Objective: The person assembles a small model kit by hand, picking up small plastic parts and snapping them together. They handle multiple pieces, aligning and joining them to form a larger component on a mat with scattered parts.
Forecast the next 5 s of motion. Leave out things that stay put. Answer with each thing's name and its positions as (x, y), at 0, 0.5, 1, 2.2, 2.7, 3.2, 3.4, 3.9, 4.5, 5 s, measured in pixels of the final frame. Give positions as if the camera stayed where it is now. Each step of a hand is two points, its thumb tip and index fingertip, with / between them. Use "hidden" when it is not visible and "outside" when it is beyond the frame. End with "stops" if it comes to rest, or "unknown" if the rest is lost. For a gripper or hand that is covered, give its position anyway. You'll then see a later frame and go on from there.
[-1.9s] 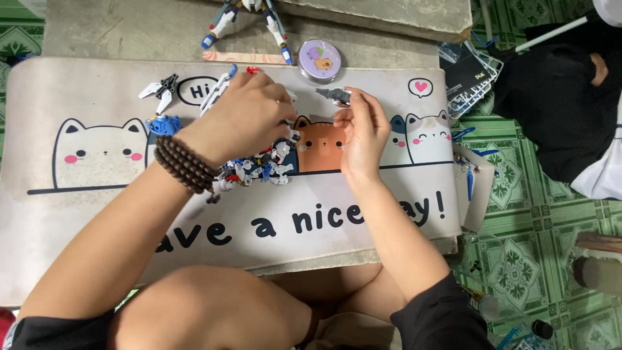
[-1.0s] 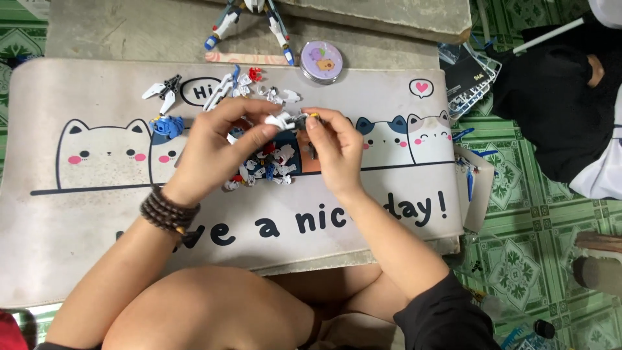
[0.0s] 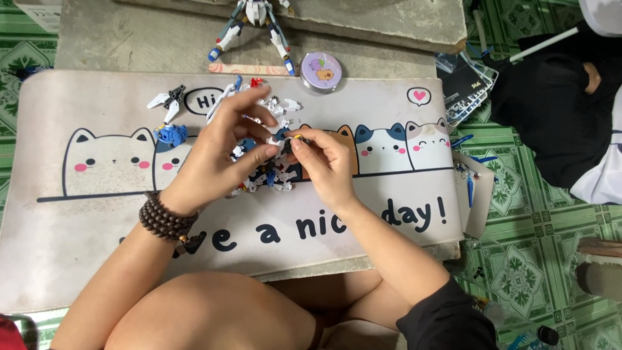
small white armor piece: (276, 142) (283, 137) (290, 143) (292, 149) (290, 142) (270, 133) (211, 125) hidden hidden hidden
left hand: (276, 147)/(268, 86) (276, 155)/(282, 106) (284, 144)/(292, 134) (288, 149)/(291, 133) (284, 138)/(287, 135) (270, 136)/(269, 129) (234, 115)/(237, 110) (272, 138)/(264, 144) (269, 130)/(260, 147) (275, 133)/(262, 151)
right hand: (297, 143)/(289, 138) (299, 144)/(295, 125) (295, 154)/(298, 129) (299, 154)/(300, 132) (300, 147)/(300, 130) (308, 137)/(302, 122) (311, 134)/(303, 120) (303, 142)/(295, 128) (293, 151)/(291, 129) (297, 147)/(293, 130)

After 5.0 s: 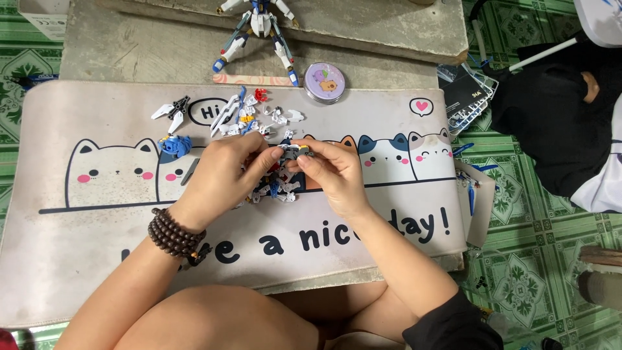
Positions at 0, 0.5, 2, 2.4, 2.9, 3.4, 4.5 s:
gray model subassembly with yellow tip: (294, 153) (298, 156) (310, 138) (310, 136) (307, 141) (302, 140) (310, 137)
white armor shell with hole: hidden hidden (293, 172) (292, 174) (288, 163) (289, 156) (259, 146)
left hand: (279, 146)/(265, 164) (282, 156)/(281, 164) (255, 149)/(264, 147) (286, 179)/(289, 167) (278, 159)/(284, 156) (275, 150)/(279, 147) (251, 132)/(255, 134)
right hand: (300, 159)/(296, 142) (304, 161)/(299, 149) (325, 144)/(320, 132) (328, 138)/(323, 125) (319, 142)/(314, 129) (313, 143)/(310, 130) (328, 142)/(322, 129)

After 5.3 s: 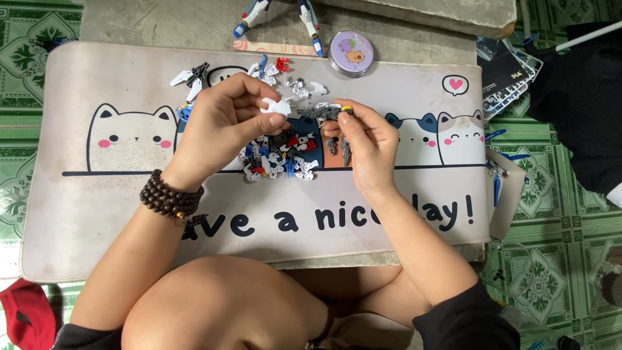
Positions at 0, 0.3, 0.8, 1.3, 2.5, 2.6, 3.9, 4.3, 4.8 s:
gray model subassembly with yellow tip: (327, 112) (312, 126) (334, 108) (343, 103) (296, 148) (298, 147) (315, 138) (314, 131) (313, 136)
white armor shell with hole: (277, 107) (288, 118) (234, 136) (234, 136) (285, 142) (288, 142) (313, 141) (306, 129) (308, 135)
left hand: (281, 119)/(277, 96) (288, 124)/(303, 97) (242, 92)/(256, 85) (237, 117)/(246, 109) (282, 141)/(288, 126) (283, 139)/(288, 126) (303, 148)/(314, 144) (298, 136)/(302, 123) (306, 144)/(311, 127)
right hand: (343, 115)/(338, 102) (322, 129)/(317, 116) (343, 118)/(340, 101) (359, 111)/(355, 94) (312, 148)/(306, 137) (313, 148)/(306, 136) (321, 133)/(311, 128) (330, 125)/(317, 130) (326, 124)/(317, 137)

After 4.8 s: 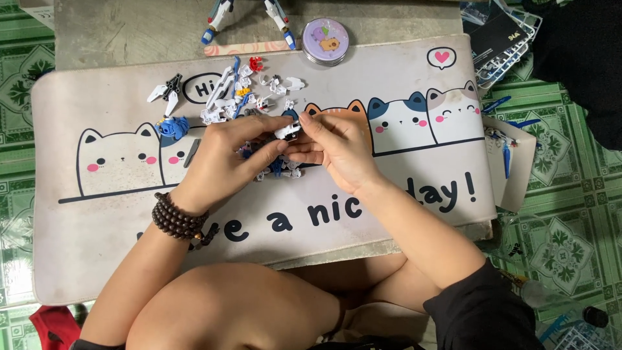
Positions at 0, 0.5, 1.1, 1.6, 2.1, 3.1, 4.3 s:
gray model subassembly with yellow tip: (294, 131) (288, 128) (288, 130) (287, 135) (284, 136) (279, 135) (289, 143)
white armor shell with hole: (286, 131) (279, 131) (278, 129) (277, 133) (277, 135) (276, 143) (285, 132)
left hand: (284, 141)/(288, 123) (269, 133)/(282, 118) (275, 138)/(282, 120) (271, 145)/(280, 127) (277, 157)/(276, 126) (275, 157)/(279, 129) (270, 136)/(283, 132)
right hand: (307, 117)/(300, 131) (290, 142)/(288, 113) (292, 141)/(297, 115) (292, 142)/(294, 119) (294, 141)/(293, 117) (294, 148)/(291, 122) (299, 137)/(298, 136)

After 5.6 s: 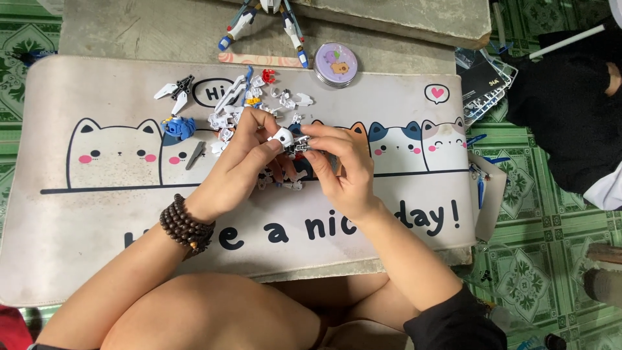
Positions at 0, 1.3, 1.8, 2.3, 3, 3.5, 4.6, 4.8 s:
gray model subassembly with yellow tip: (297, 146) (300, 144) (306, 139) (311, 147) (313, 150) (310, 149) (306, 143) (305, 144)
left hand: (271, 141)/(276, 134) (271, 132)/(293, 122) (286, 144)/(292, 153) (289, 149)/(294, 169) (290, 156)/(295, 176) (293, 154)/(299, 162) (286, 146)/(285, 155) (285, 146)/(280, 164)
right hand: (309, 147)/(310, 141) (299, 154)/(303, 134) (305, 153)/(308, 130) (313, 157)/(316, 122) (310, 160)/(310, 127) (312, 156)/(312, 125) (320, 150)/(314, 134) (322, 140)/(313, 130)

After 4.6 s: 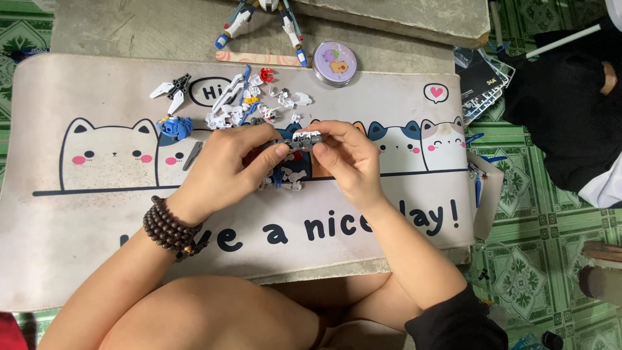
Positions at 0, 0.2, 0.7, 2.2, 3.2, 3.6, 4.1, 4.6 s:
gray model subassembly with yellow tip: (304, 141) (303, 141) (301, 144) (303, 134) (295, 151) (295, 155) (295, 158) (291, 144)
left hand: (284, 144)/(282, 153) (283, 143)/(277, 162) (280, 148)/(281, 139) (287, 164)/(282, 139) (292, 161)/(294, 131) (297, 167)/(298, 137) (297, 171)/(294, 140) (293, 158)/(287, 137)
right hand: (318, 148)/(313, 131) (321, 137)/(311, 128) (319, 141)/(311, 135) (314, 149)/(314, 134) (306, 165)/(309, 152) (305, 167)/(310, 156) (307, 168)/(308, 155) (311, 157)/(303, 137)

